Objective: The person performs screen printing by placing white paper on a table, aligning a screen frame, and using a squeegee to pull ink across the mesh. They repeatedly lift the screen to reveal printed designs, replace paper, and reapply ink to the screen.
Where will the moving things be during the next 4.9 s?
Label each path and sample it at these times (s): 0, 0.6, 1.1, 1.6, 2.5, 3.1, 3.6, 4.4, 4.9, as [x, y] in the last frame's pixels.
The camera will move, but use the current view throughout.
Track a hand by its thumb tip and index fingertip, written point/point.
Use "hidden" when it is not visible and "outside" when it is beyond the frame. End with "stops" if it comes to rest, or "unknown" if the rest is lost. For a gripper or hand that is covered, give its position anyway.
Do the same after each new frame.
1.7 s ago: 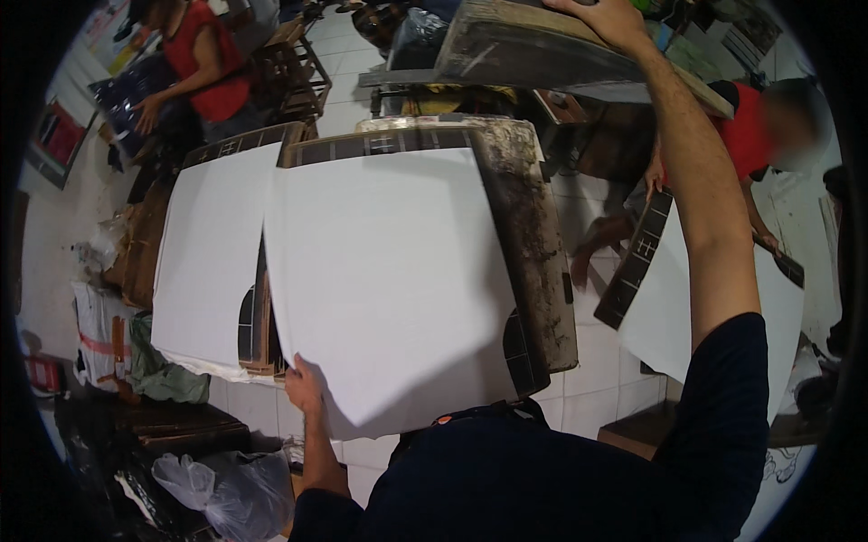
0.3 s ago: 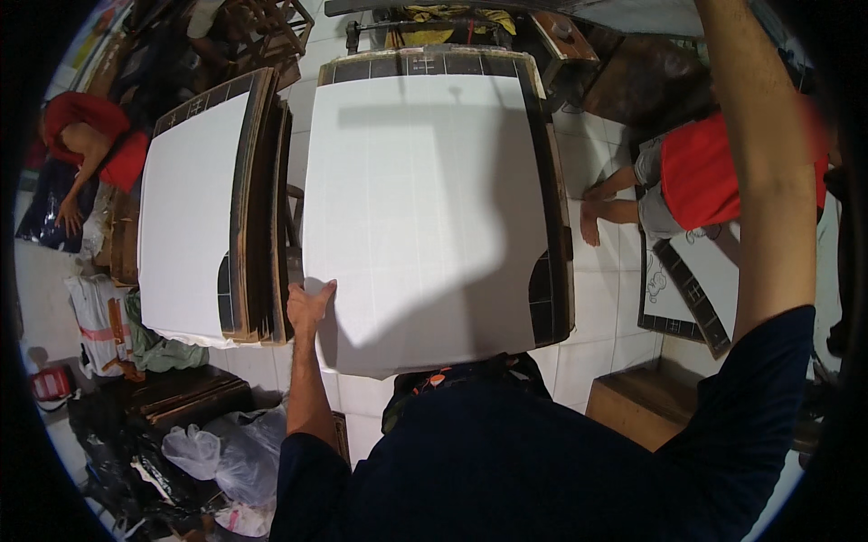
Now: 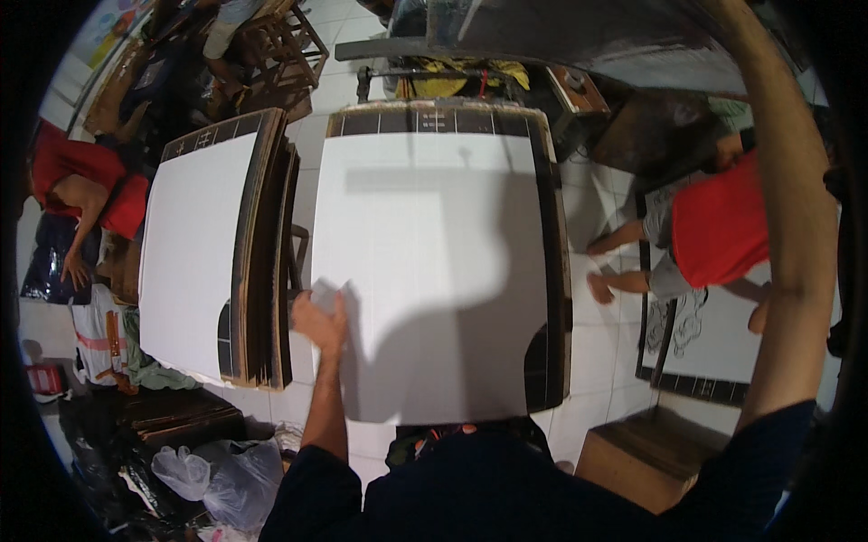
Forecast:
wooden screen printing frame: [597, 34] hidden hidden [596, 118] [529, 234] stops
ink-stained squeegee: hidden hidden hidden hidden [504, 170] [500, 263] [514, 284] [502, 206] [497, 179]
left hand: [346, 289]/[313, 281] [482, 140]/[457, 115] [527, 225]/[523, 201] [472, 218]/[482, 171] [458, 350]/[420, 308] [453, 340]/[422, 297] [453, 335]/[425, 296] [452, 356]/[422, 310] [452, 349]/[423, 307]

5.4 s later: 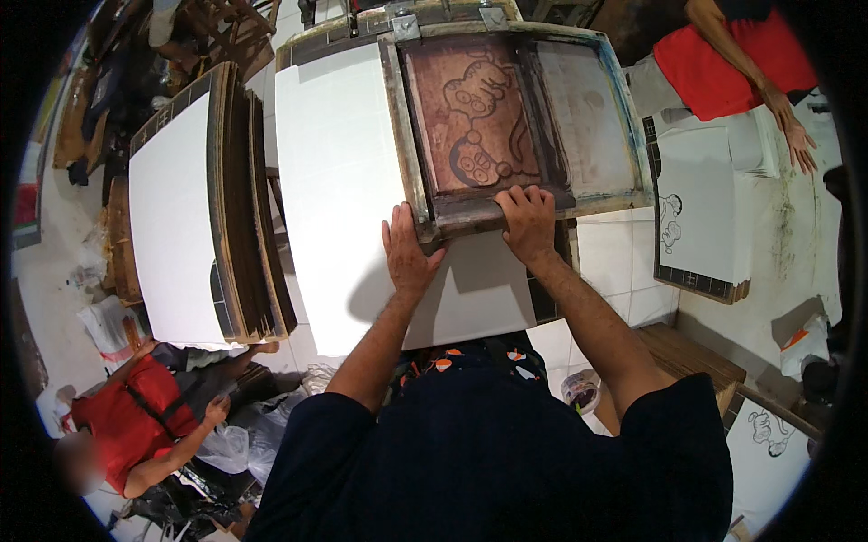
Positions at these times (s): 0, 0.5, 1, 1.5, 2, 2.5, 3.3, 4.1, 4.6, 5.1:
wooden screen printing frame: [515, 122] [517, 119] [516, 124] [518, 121] [531, 50] outside outside outside outside outside
ink-stained squeegee: [502, 207] [501, 179] [468, 48] [506, 190] [582, 88] outside hidden hidden hidden hidden
dark board with white sheet: [176, 210] [176, 210] [176, 210] [176, 210] [176, 210] [176, 210] [176, 210] [187, 229] [181, 227] [291, 234]
left hand: [445, 243]/[405, 206] [439, 239]/[398, 201] [435, 254]/[400, 211] [435, 251]/[401, 209] [464, 157]/[340, 95] [335, 298]/[315, 285] [270, 326]/[267, 324] [257, 320]/[238, 310] [264, 307]/[252, 269] [275, 343]/[257, 350]
right hand: [508, 220]/[500, 200] [500, 184]/[499, 168] [470, 58]/[470, 47] [514, 200]/[506, 183] [534, 93]/[574, 59] unknown

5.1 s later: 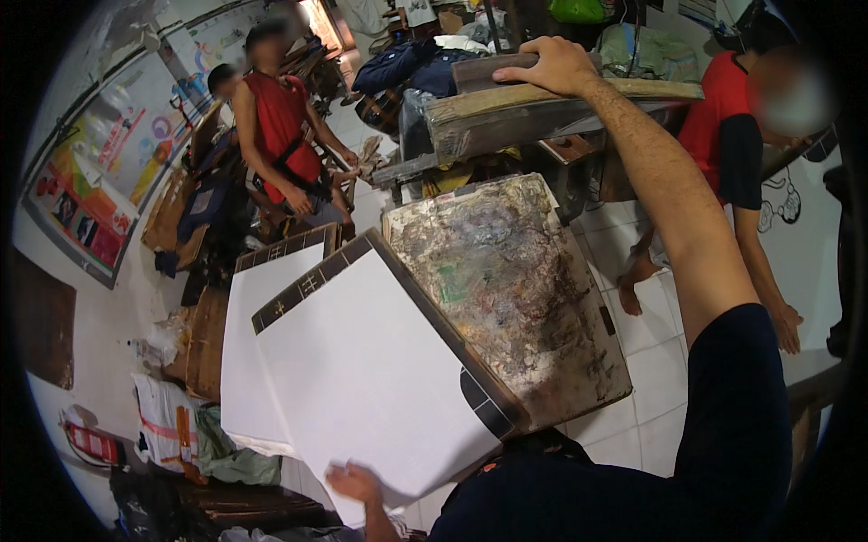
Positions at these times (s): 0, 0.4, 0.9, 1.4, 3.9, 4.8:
wooden screen printing frame: [549, 119] [551, 106] [551, 109] [537, 102] hidden [558, 270]
ink-stained squeegee: [509, 70] [510, 69] [503, 66] hidden hidden [539, 277]
dark board with white sheet: [380, 373] [385, 375] [460, 349] [491, 326] [473, 335] [473, 335]
left hand: [353, 458]/[333, 462] [319, 479]/[332, 493] [372, 443]/[378, 459] [413, 414]/[391, 424] [552, 251]/[528, 226] [515, 375]/[479, 345]
right hand: [500, 83]/[528, 50] [502, 78]/[529, 49] [501, 73]/[533, 58] [489, 57]/[522, 40] unknown

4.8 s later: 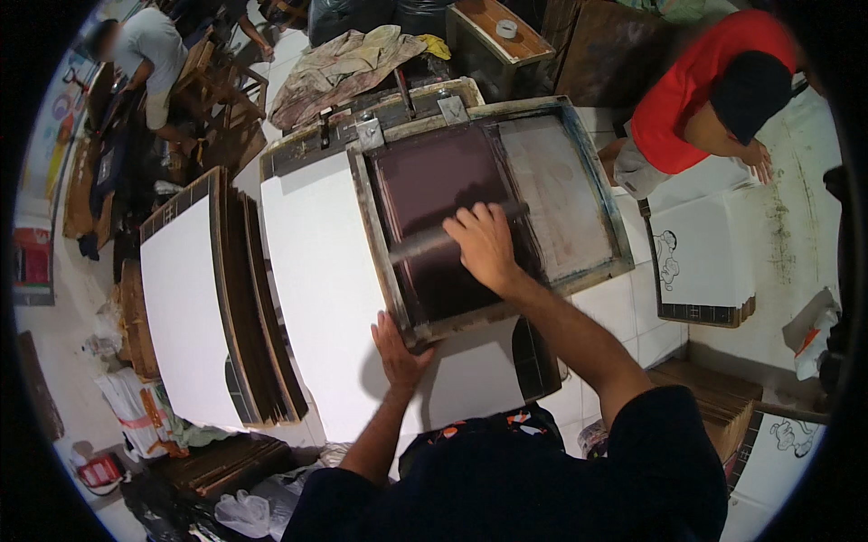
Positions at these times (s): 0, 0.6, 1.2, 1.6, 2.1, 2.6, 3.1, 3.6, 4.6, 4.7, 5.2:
ink-stained squeegee: [458, 233] [443, 147] [464, 264] [479, 267] [432, 144] [434, 153] [468, 246] [480, 297] [424, 131] [428, 142] [488, 305]
left hand: [433, 341]/[387, 314] [431, 351]/[381, 322] [426, 335]/[384, 307] [436, 336]/[390, 311] [441, 349]/[393, 320] [442, 354]/[392, 325] [439, 341]/[391, 316] [433, 335]/[389, 307] [426, 350]/[386, 318] [426, 351]/[386, 318] [430, 338]/[366, 303]
right hand: [466, 238]/[452, 227] [441, 148]/[435, 139] [475, 268]/[471, 252] [477, 276]/[474, 260] [435, 152]/[431, 139] [442, 160]/[431, 149] [477, 252]/[462, 236] [491, 304]/[480, 292] [430, 138]/[425, 124] [434, 150]/[429, 136] [478, 323]/[485, 293]

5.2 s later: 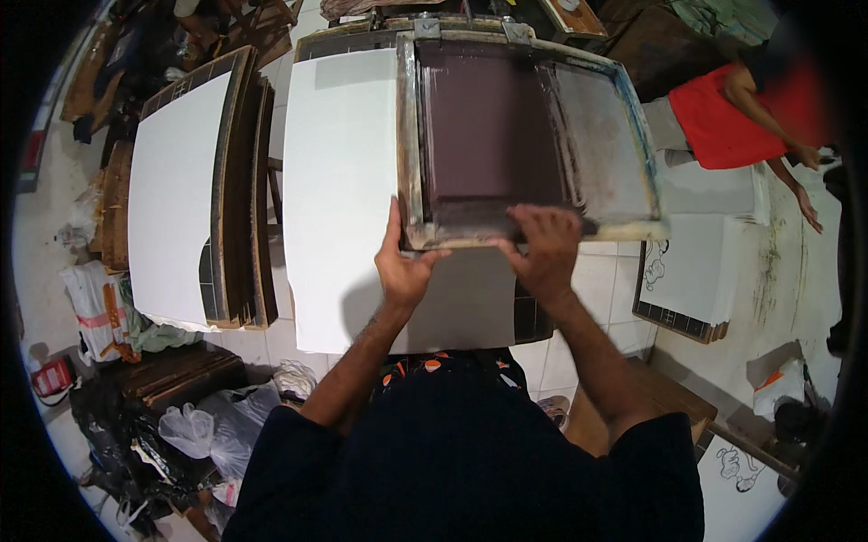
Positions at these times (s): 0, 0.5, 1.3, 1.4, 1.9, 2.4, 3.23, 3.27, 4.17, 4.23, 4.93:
wooden screen printing frame: [526, 135] [678, 34] outside outside outside outside outside outside [564, 93] [560, 109] [514, 146]
ink-stained squeegee: [515, 221] [561, 109] hidden hidden hidden hidden hidden hidden [575, 118] [554, 142] [497, 208]
dark board with white sheet: [183, 192] [183, 192] [185, 212] [194, 223] [234, 262] [299, 253] [418, 204] [416, 205] [403, 195] stops
left hand: [445, 244]/[388, 191] [230, 216]/[221, 204] [245, 300]/[244, 261] [279, 313]/[277, 267] [358, 354]/[357, 310] [235, 343]/[225, 356] [324, 312]/[296, 314] [324, 313]/[296, 315] [364, 191]/[415, 159] [376, 185]/[423, 167] [440, 263]/[401, 217]
right hand: [499, 238]/[516, 207] outside unknown

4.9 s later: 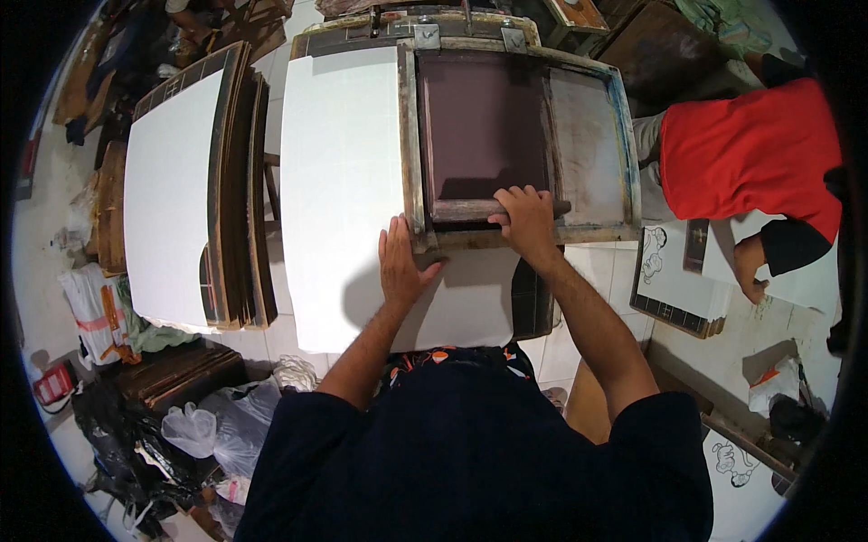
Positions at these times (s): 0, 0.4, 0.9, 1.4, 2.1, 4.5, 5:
wooden screen printing frame: [518, 142] [518, 142] [518, 142] [518, 142] [524, 148] outside outside
ink-stained squeegee: [499, 209] [480, 65] [480, 66] [496, 203] [501, 204] hidden hidden
dark board with white sheet: [176, 192] [176, 192] [176, 192] [176, 192] [176, 192] [190, 209] [222, 215]
left hand: [441, 263]/[402, 218] [440, 273]/[400, 227] [439, 279]/[399, 231] [436, 265]/[400, 224] [433, 251]/[394, 211] [254, 289]/[245, 250] [326, 273]/[309, 249]
right hand: [493, 212]/[499, 198] [476, 72]/[483, 61] [486, 73]/[481, 58] [502, 214]/[496, 193] [504, 207]/[503, 193] unknown

